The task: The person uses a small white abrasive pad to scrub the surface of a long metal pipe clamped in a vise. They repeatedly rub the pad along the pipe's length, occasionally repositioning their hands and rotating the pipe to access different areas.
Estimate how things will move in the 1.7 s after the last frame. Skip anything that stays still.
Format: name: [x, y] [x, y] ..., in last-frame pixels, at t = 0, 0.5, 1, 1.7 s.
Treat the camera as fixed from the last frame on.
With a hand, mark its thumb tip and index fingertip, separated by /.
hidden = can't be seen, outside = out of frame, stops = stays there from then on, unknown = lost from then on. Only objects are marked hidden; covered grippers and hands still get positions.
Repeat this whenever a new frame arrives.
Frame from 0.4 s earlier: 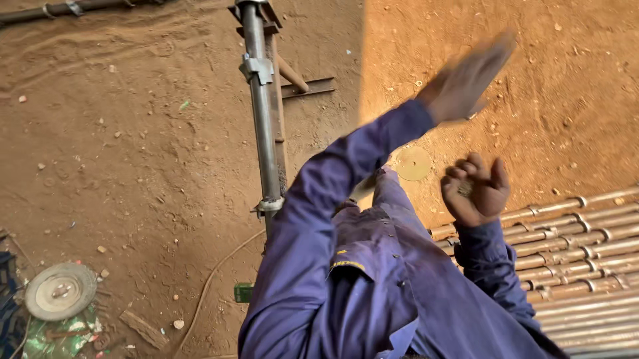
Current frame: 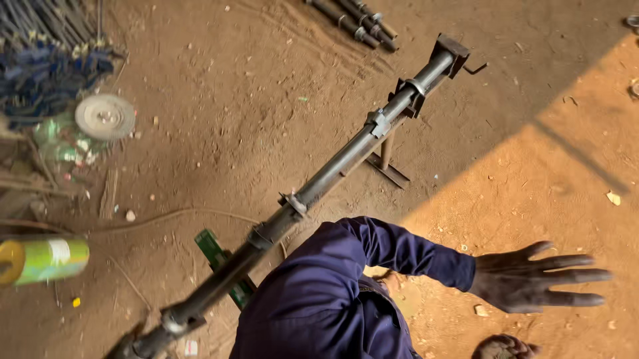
small brownish abrasive wad: [502, 358] outside [568, 344] hidden
left hand: [555, 318]/[598, 305] [528, 314]/[531, 296] unknown
right hand: outside/[539, 343] outside/[594, 358] [617, 351]/[601, 333] [549, 228]/[533, 222]

